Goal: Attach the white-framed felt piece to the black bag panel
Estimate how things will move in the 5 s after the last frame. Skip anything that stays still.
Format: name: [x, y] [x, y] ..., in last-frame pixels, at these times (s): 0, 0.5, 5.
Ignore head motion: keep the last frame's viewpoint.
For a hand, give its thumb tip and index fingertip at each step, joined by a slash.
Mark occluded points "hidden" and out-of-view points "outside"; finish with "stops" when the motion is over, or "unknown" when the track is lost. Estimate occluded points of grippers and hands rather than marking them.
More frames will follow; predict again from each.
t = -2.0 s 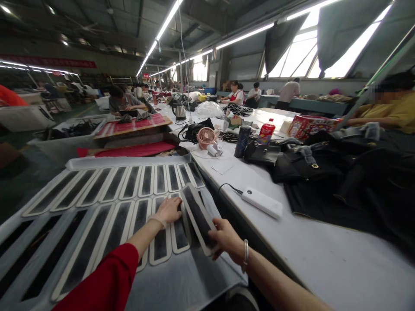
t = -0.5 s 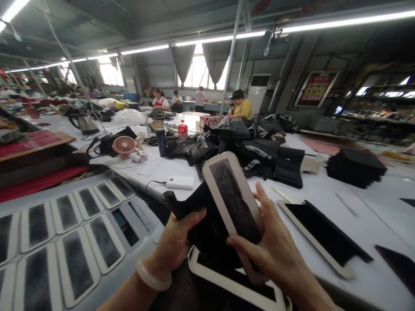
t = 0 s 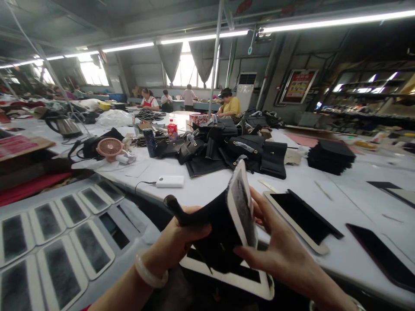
white-framed felt piece: [243, 207] [240, 229] [192, 251]
black bag panel: [214, 235] [217, 238] [172, 265]
left hand: [208, 225]/[212, 219] [206, 232]/[201, 227] unknown
right hand: [240, 243]/[247, 188] [250, 254]/[239, 212] [187, 257]/[184, 250]

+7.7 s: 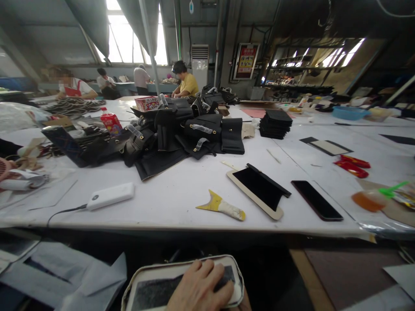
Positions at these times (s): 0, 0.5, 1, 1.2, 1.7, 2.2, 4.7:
white-framed felt piece: [178, 289] [178, 289] [175, 291] [175, 291] [179, 283] [173, 289] [193, 287]
black bag panel: [182, 266] [183, 264] outside outside outside outside outside
left hand: [228, 298]/[227, 286] [229, 300]/[230, 287] [224, 295]/[227, 294] [224, 296]/[225, 295] [237, 310]/[235, 305] [224, 306]/[233, 304] [234, 277]/[237, 275]

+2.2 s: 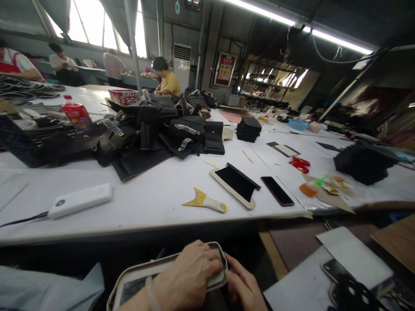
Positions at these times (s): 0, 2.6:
white-framed felt piece: [165, 281] [183, 276]
black bag panel: [214, 299] [212, 290]
left hand: [213, 283]/[221, 279] [220, 259]/[222, 257]
right hand: [223, 266]/[217, 253] [229, 256]/[227, 285]

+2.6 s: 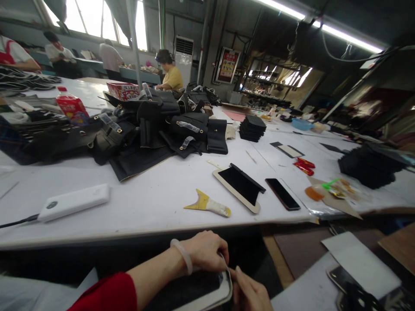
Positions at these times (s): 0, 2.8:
white-framed felt piece: [185, 289] outside
black bag panel: [217, 307] outside
left hand: [226, 271]/[228, 268] [108, 310]/[132, 294]
right hand: [235, 268]/[233, 299] outside

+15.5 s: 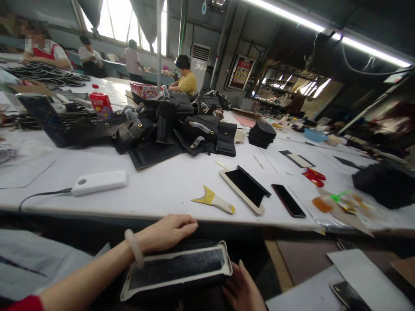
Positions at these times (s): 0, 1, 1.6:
white-framed felt piece: [178, 268] [208, 270] [215, 270]
black bag panel: [185, 296] [205, 289] [209, 289]
left hand: [197, 226]/[199, 231] [227, 292]/[238, 258] [230, 297]/[240, 257]
right hand: [236, 259]/[223, 261] [228, 252]/[214, 251] [225, 250]/[217, 243]

